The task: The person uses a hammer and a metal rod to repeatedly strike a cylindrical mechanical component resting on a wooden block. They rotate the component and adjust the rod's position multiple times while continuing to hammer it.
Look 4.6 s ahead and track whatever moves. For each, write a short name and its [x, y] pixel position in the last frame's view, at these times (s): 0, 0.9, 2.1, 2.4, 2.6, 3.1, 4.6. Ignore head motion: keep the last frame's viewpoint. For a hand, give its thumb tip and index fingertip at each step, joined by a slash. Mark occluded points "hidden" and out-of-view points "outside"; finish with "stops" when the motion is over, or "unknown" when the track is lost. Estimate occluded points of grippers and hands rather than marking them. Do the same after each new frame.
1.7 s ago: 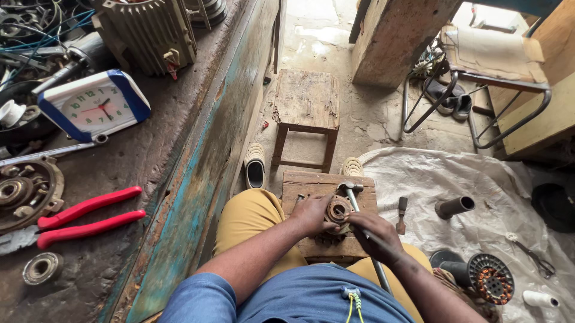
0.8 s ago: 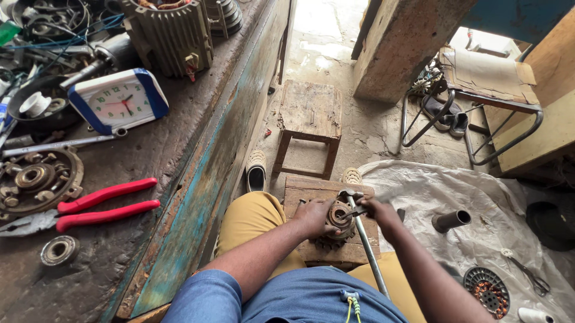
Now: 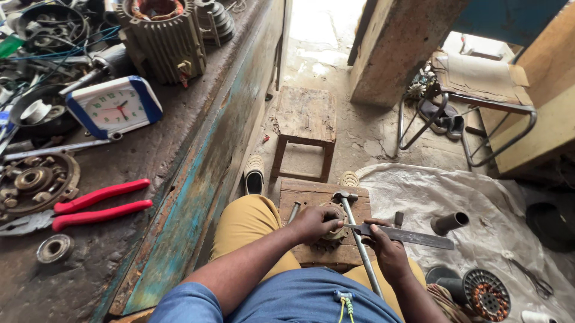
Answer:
rusty round metal housing: [334, 223] [337, 215] [339, 216] [341, 220] [342, 222] [332, 224] [311, 204]
flat metal file: [402, 235] [418, 214] [397, 230] [398, 233] [408, 236] [433, 253] [382, 242]
left hand: [342, 224]/[339, 222] [335, 234]/[339, 214] [341, 241]/[337, 217] [343, 239]/[336, 217] [345, 239]/[343, 209] [342, 238]/[341, 207] [293, 190]/[314, 187]
right hand: [375, 226]/[367, 220] [418, 210]/[407, 210] [405, 216]/[395, 214] [404, 215]/[394, 213] [408, 218]/[398, 215] [412, 237]/[401, 233] [382, 245]/[383, 239]

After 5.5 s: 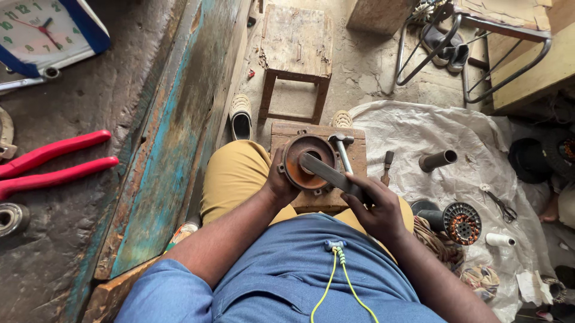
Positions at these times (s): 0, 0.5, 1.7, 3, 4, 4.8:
rusty round metal housing: [308, 162] [311, 162] [329, 165] [321, 178] stops
flat metal file: [334, 178] [335, 180] [401, 183] [346, 161] [324, 152] [289, 136]
left hand: [286, 140]/[310, 142] [288, 144]/[315, 150] [342, 170]/[324, 133] [324, 176]/[310, 157] [329, 153]/[335, 152] [294, 130]/[299, 131]
right hand: [344, 194]/[346, 172] [347, 198]/[349, 176] [387, 202]/[386, 197] [334, 175]/[334, 173] [340, 180]/[336, 167] [369, 197]/[366, 189]

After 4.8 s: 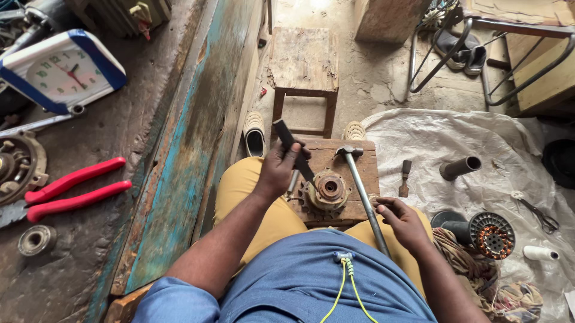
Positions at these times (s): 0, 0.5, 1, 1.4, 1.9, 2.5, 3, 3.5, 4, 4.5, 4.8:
flat metal file: [295, 153] [365, 171] [415, 184] [385, 187] [346, 174] [340, 176] stops
claw hammer with steel handle: [363, 195] [363, 195] [363, 195] [363, 195] [363, 195] [366, 194] [361, 188] [360, 186] [365, 181] [344, 179] [339, 184]
short metal rod: [293, 183] [293, 183] [293, 183] [293, 183] [297, 173] [295, 168] [302, 178] [306, 176] [306, 177] stops
left hand: [298, 146]/[303, 147] [347, 161]/[357, 156] [318, 161]/[315, 151] [304, 169]/[300, 162] [296, 173]/[290, 163] [297, 175]/[291, 173] [305, 177]/[304, 173] [311, 175]/[310, 171] [315, 182]/[313, 175] [319, 183]/[316, 175] [320, 184]/[317, 178]
right hand: [381, 208]/[377, 201] [358, 214]/[364, 187] [410, 213]/[417, 207] [386, 206]/[391, 193] [366, 194]/[366, 181] [361, 211]/[369, 192] [361, 204]/[363, 191] [361, 202]/[362, 189] [365, 195]/[367, 187] [379, 206]/[370, 179] [381, 211]/[364, 180]

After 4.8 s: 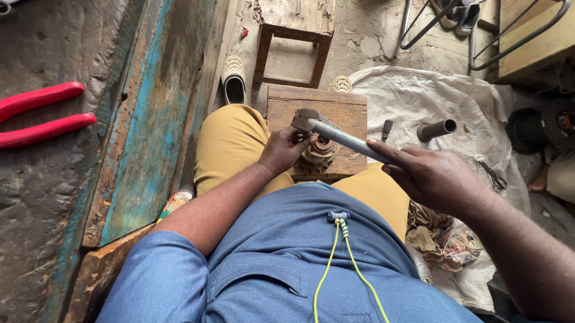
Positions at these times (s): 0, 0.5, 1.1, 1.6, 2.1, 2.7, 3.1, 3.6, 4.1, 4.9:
claw hammer with steel handle: [349, 141] [346, 145] [342, 145] [332, 137] [379, 129] [361, 139] [349, 133] [374, 149] [375, 143] [376, 120]
short metal rod: [303, 135] hidden hidden hidden [294, 125] [299, 127] [297, 133] [294, 123] [305, 118] [307, 116]
left hand: [315, 140]/[311, 133] [308, 140]/[305, 136] [309, 140]/[306, 132] [311, 141]/[307, 135] [304, 128]/[302, 123] [312, 135]/[306, 132] [312, 138]/[307, 134] [306, 128]/[301, 127] [315, 124]/[306, 122] [316, 122]/[307, 119]
right hand: [384, 173]/[369, 139] [389, 182]/[372, 148] [383, 179]/[362, 147] [376, 169]/[351, 139] [411, 171]/[401, 135] [397, 176]/[381, 143] [386, 168]/[373, 140] [404, 186]/[394, 154] [405, 182]/[396, 151] [404, 160]/[396, 124]

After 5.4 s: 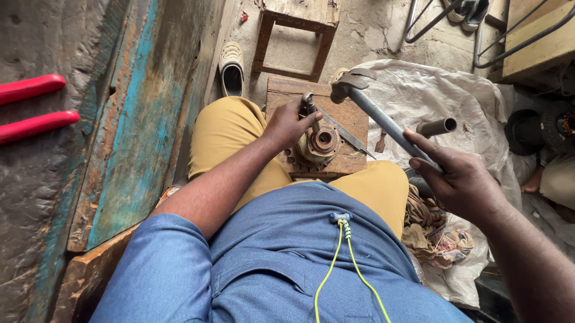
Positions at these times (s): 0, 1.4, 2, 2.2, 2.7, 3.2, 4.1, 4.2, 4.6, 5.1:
rusty round metal housing: [322, 141] [327, 129] [325, 138] [322, 139] [322, 139] [322, 139] [322, 139] [322, 139] [322, 139] [316, 139]
claw hammer with steel handle: [385, 122] [401, 155] [390, 171] [390, 173] [374, 179] [370, 173] [368, 165] [367, 166] [370, 170] [398, 171]
short metal rod: [311, 109] [314, 120] [315, 142] [315, 140] [313, 139] [312, 137] [294, 111] stops
left hand: [321, 116]/[310, 115] [323, 135]/[317, 106] [314, 149]/[323, 131] [317, 147]/[321, 132] [318, 146]/[316, 133] [318, 142]/[315, 134] [293, 122]/[290, 113] [292, 124]/[292, 113] [297, 114]/[290, 107] [311, 131]/[296, 120]
right hand: [412, 167]/[407, 130] [408, 194]/[414, 170] [392, 202]/[399, 180] [391, 202]/[397, 182] [375, 205]/[381, 184] [373, 202]/[379, 180] [371, 198]/[379, 176] [372, 199]/[379, 176] [374, 201]/[381, 180] [393, 198]/[403, 179]

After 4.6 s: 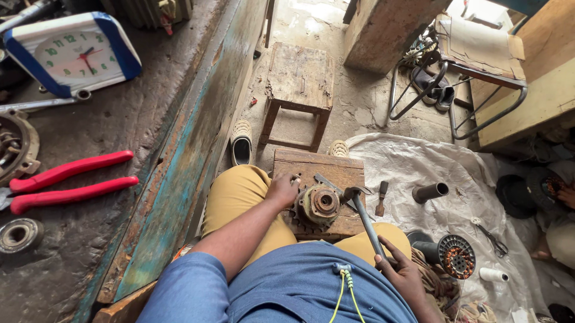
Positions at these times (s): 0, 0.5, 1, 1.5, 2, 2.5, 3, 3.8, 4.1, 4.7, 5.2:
rusty round metal housing: [322, 202] [317, 203] [316, 203] [323, 193] [324, 202] [319, 193] [313, 190] [310, 196] stops
claw hammer with steel handle: [369, 229] [393, 229] [398, 232] [398, 235] [395, 230] [391, 232] [387, 229] [370, 220] [355, 214] [351, 238] [356, 249]
left hand: [299, 181]/[292, 176] [312, 196]/[298, 186] [318, 203]/[304, 188] [320, 205]/[326, 176] [321, 220]/[327, 187] [319, 210]/[317, 171] [306, 186]/[305, 171] [300, 193]/[299, 179] [298, 188]/[299, 183] [303, 200]/[302, 180] [303, 200]/[300, 179]
right hand: [377, 259]/[381, 238] [394, 254]/[401, 236] [397, 257]/[406, 240] [399, 259]/[408, 241] [397, 258]/[404, 239] [392, 258]/[399, 239] [390, 258]/[395, 238] [375, 245]/[379, 223] [362, 237]/[361, 214] [368, 265]/[367, 250] [352, 208]/[352, 192]

